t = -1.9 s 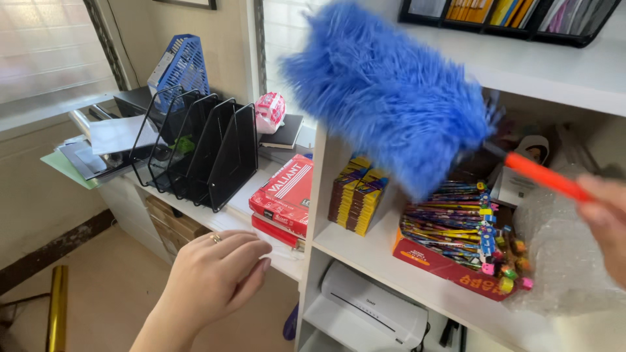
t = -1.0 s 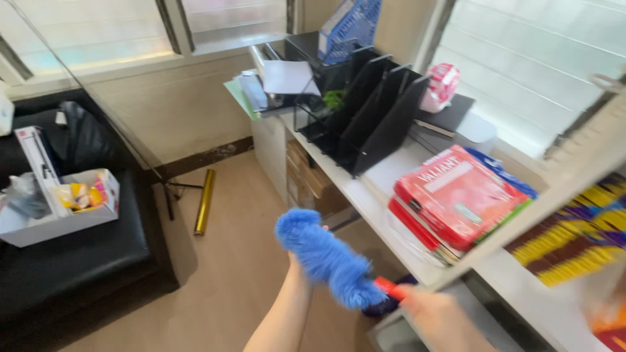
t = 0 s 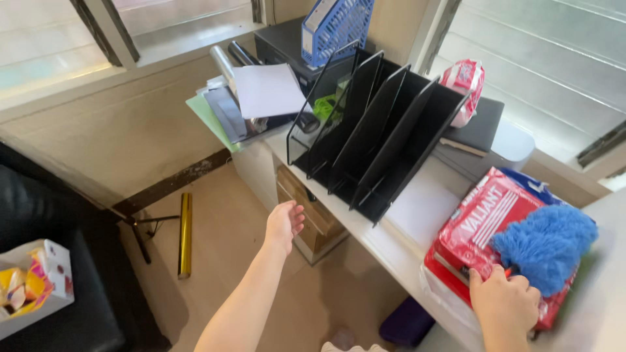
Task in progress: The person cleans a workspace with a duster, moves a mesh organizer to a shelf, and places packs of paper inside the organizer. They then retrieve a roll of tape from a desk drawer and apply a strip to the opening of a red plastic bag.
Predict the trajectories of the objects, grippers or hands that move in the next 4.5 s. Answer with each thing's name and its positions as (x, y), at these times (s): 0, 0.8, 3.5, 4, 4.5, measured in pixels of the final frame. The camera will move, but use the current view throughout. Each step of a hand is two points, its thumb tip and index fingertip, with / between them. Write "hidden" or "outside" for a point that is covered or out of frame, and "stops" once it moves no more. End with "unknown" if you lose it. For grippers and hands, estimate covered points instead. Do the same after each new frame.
blue fluffy duster with red handle: (541, 249) (528, 240) stops
left hand: (291, 212)/(296, 209) (310, 117)/(309, 107) outside unknown
right hand: (476, 279)/(500, 277) (391, 182)/(419, 175) unknown

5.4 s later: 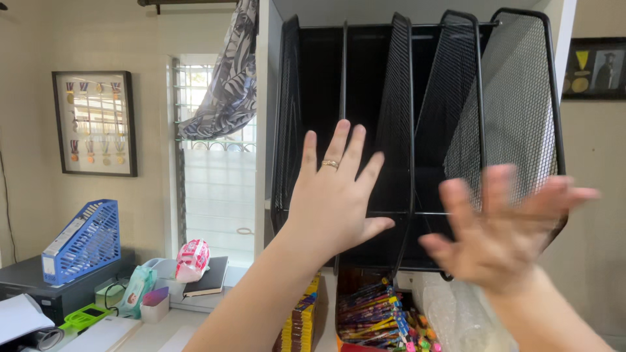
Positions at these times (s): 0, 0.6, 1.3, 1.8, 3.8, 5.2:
blue fluffy duster with red handle: (245, 323) (245, 323) (245, 323) (245, 323) (245, 323) (211, 341)
black mesh file organizer: (416, 147) (397, 142) (371, 141) (358, 143) hidden hidden
left hand: (390, 231)/(380, 160) (385, 157)/(368, 125) (340, 135)/(345, 139) (331, 137)/(333, 140) outside outside
right hand: (428, 253)/(455, 193) (387, 162)/(395, 118) (369, 143)/(373, 120) (350, 147)/(357, 121) (338, 333)/(339, 295) outside

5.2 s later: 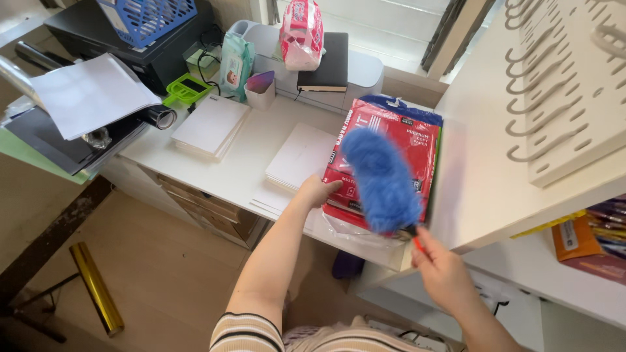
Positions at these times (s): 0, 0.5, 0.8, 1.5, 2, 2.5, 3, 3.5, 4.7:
blue fluffy duster with red handle: (383, 184) (328, 159) (314, 162) (326, 165) (391, 176) (411, 119) (249, 196) (293, 186) hidden
red Valiant paper pack: (386, 161) (331, 186) (320, 164) (328, 155) (317, 158) (318, 125) (253, 179) (241, 179) (215, 170)
left hand: (336, 192)/(333, 193) (290, 192)/(301, 196) (288, 174)/(307, 170) (321, 207)/(329, 205) (319, 200)/(324, 193) (299, 137)/(307, 117) (228, 177)/(234, 176) (230, 183)/(231, 186) (179, 200)/(189, 183)
right hand: (417, 259)/(416, 233) (366, 224)/(368, 204) (358, 234)/(363, 214) (342, 231)/(347, 222) (390, 246)/(397, 232) (400, 222)/(412, 207) (287, 236)/(285, 224) (299, 244)/(297, 231) (286, 197)/(286, 176)

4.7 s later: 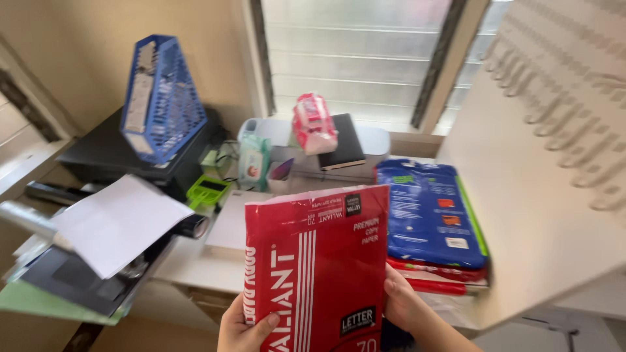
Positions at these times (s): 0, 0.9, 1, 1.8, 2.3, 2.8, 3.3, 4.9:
red Valiant paper pack: (318, 279) outside outside hidden hidden hidden hidden hidden
left hand: (279, 321)/(275, 297) outside outside unknown
right hand: (383, 286)/(361, 262) outside outside unknown

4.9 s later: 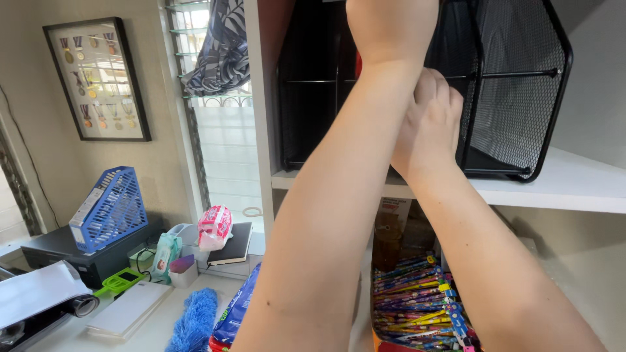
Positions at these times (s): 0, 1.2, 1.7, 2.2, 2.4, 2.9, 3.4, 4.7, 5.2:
blue Hard Copy paper pack: (238, 308) (238, 308) (238, 308) (238, 308) (238, 308) (251, 303) (195, 330) hidden (323, 327)
right hand: (392, 114)/(404, 75) (391, 109)/(404, 94) (376, 120)/(386, 91) (430, 284)/(433, 281) outside outside outside unknown

